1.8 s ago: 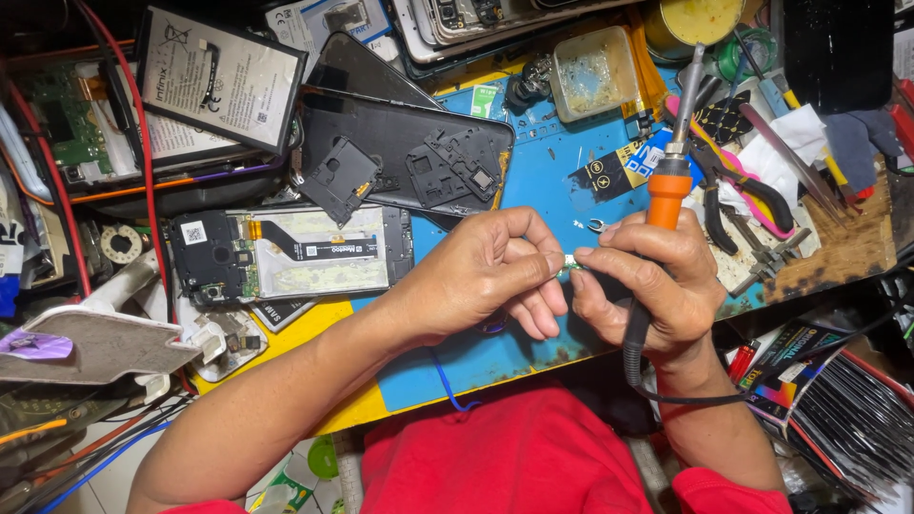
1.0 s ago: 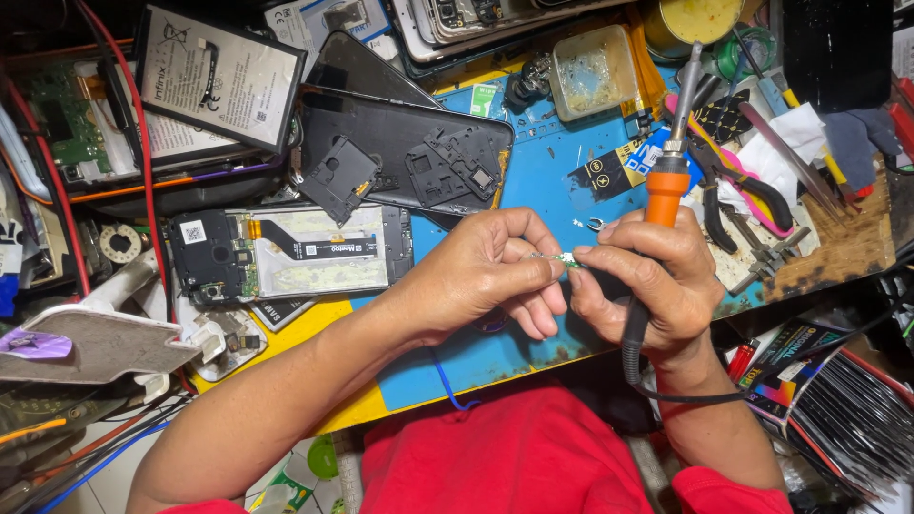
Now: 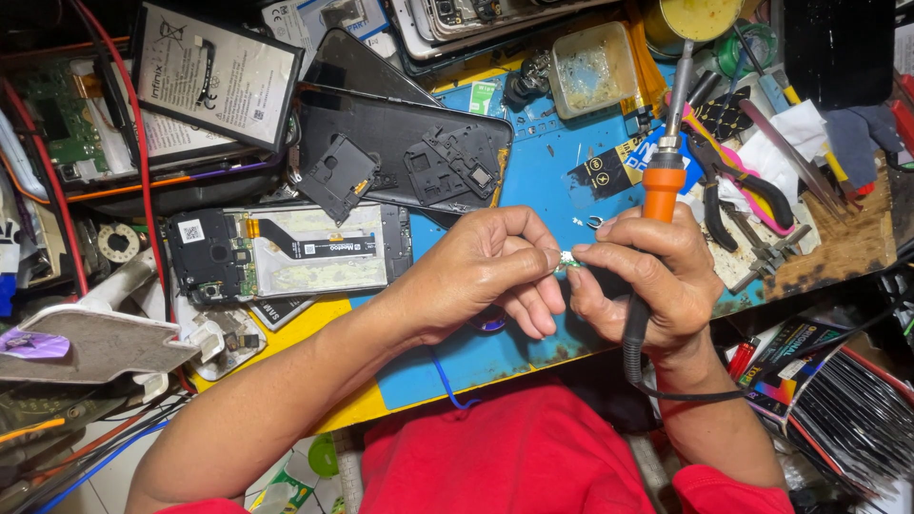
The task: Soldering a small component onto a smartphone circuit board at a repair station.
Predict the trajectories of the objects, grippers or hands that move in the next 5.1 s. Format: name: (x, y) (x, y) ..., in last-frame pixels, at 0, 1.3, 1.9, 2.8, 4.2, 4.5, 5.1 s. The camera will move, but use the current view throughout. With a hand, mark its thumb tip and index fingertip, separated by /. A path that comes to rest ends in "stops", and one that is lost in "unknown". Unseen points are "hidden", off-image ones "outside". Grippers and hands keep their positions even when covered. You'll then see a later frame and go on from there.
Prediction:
small green circuit board: (564, 260) (564, 259) (564, 260) (567, 258) (563, 250) (590, 246) (568, 245)
left hand: (558, 268)/(566, 270) (557, 268)/(566, 270) (558, 267)/(566, 270) (561, 263)/(566, 267) (553, 250)/(547, 257) (585, 246)/(575, 250) (573, 247)/(563, 253)
right hand: (572, 263)/(580, 255) (572, 263)/(580, 256) (571, 263)/(580, 255) (571, 264)/(580, 255) outside unknown

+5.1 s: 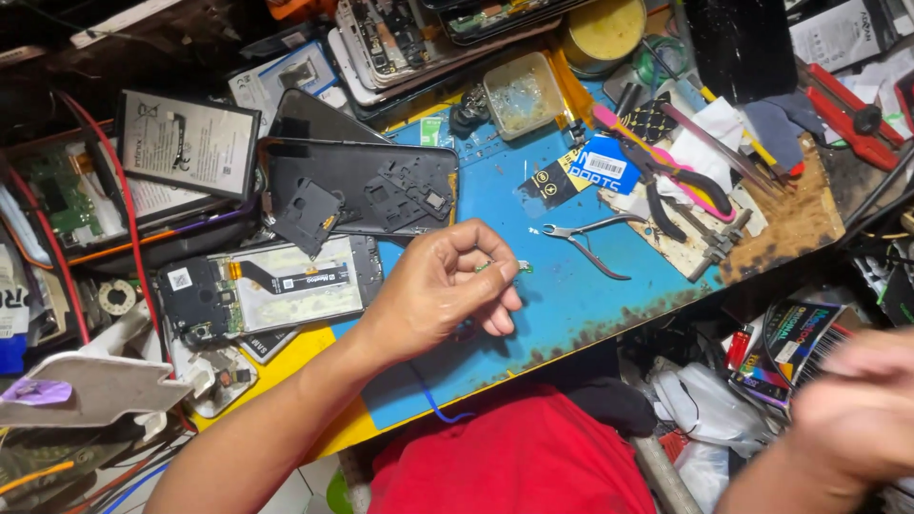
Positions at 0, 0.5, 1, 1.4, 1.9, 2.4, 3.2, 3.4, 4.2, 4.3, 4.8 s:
small green circuit board: (511, 266) (468, 245) (451, 177) (469, 184) (471, 192) (478, 199) (479, 201) (479, 202) (462, 205) (462, 209) (478, 208)
left hand: (515, 266)/(509, 273) (494, 242)/(490, 247) (465, 191)/(453, 170) (481, 200)/(469, 170) (481, 207)/(468, 178) (488, 215)/(473, 188) (488, 216)/(474, 189) (490, 215)/(473, 190) (477, 203)/(477, 198) (480, 206)/(483, 215) (477, 203)/(482, 219)
right hand: (866, 343)/(861, 372) (507, 229)/(511, 236) (467, 154)/(477, 174) (489, 170)/(499, 183) (493, 178)/(502, 191) (494, 179)/(504, 198) (497, 183)/(506, 198) (497, 184)/(505, 198) (492, 195)/(498, 205) (491, 199)/(497, 207) (490, 195)/(490, 202)

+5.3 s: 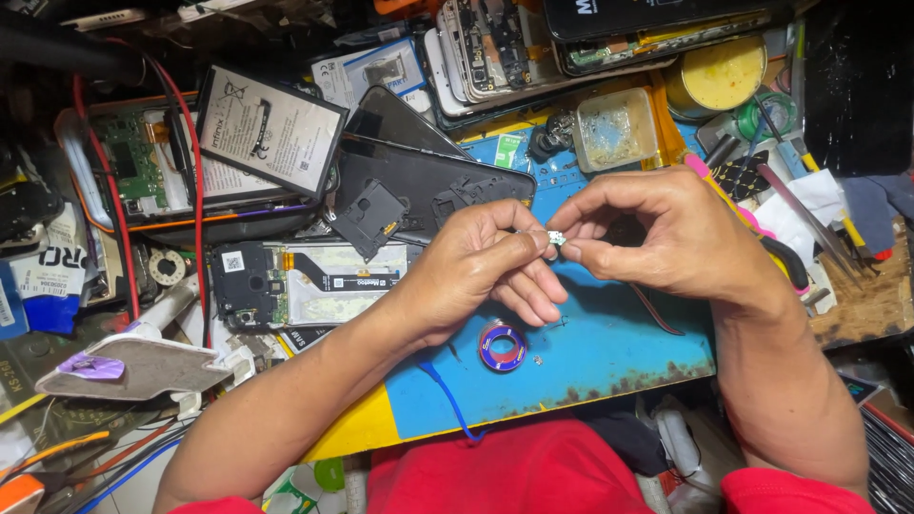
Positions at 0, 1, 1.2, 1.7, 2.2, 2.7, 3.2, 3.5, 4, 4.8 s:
right hand: (571, 250)/(557, 230) (569, 234)/(566, 242) (567, 238)/(567, 246) (568, 241)/(570, 252) (566, 242)/(569, 253) (568, 243)/(571, 254) (569, 240)/(569, 247) (574, 241)/(572, 243) (578, 240)/(571, 241) (574, 238)/(566, 233)

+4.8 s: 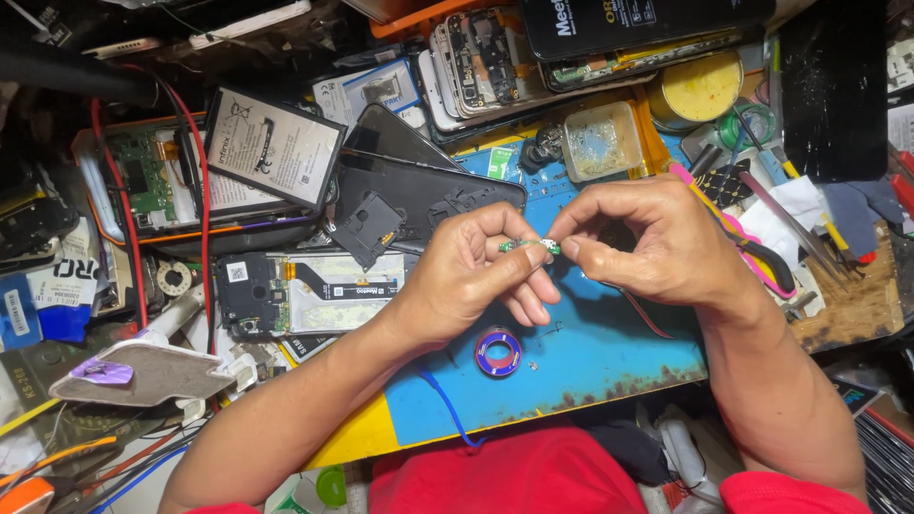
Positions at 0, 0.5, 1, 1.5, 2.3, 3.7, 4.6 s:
right hand: (564, 244)/(557, 240) (576, 254)/(548, 239) (556, 245)/(558, 253) (553, 241)/(560, 254) (553, 239)/(560, 253) (566, 255)/(546, 240) (843, 200)/(847, 125)

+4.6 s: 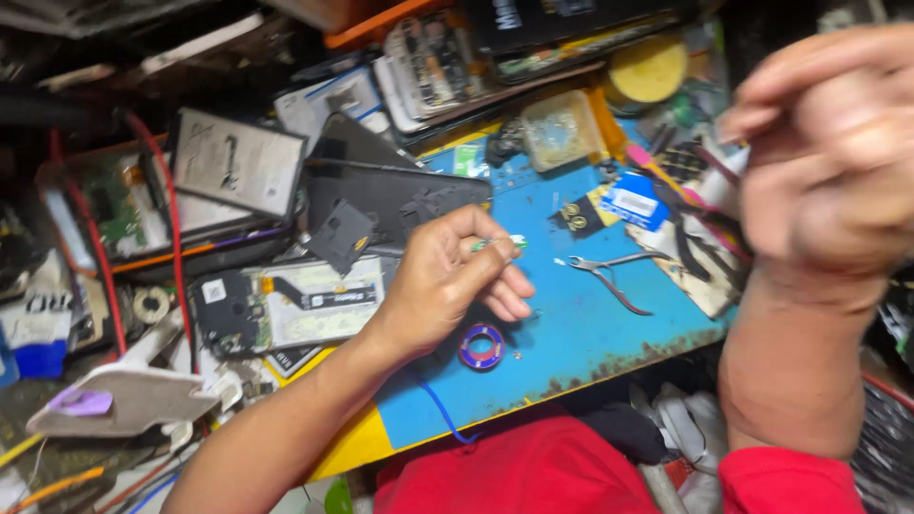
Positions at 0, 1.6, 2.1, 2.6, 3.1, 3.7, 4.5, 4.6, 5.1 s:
orange and black soldering iron: hidden hidden (742, 277) (715, 280) (664, 344) (671, 349) (649, 344) stops
small green circuit board: (498, 244) (515, 276) (508, 263) (472, 231) (478, 232) (483, 236) (488, 242) stops
left hand: (512, 248)/(510, 255) (528, 280)/(527, 282) (523, 266)/(515, 271) (485, 232)/(481, 238) (491, 234)/(482, 239) (498, 239)/(494, 244) (503, 243)/(497, 248) stops

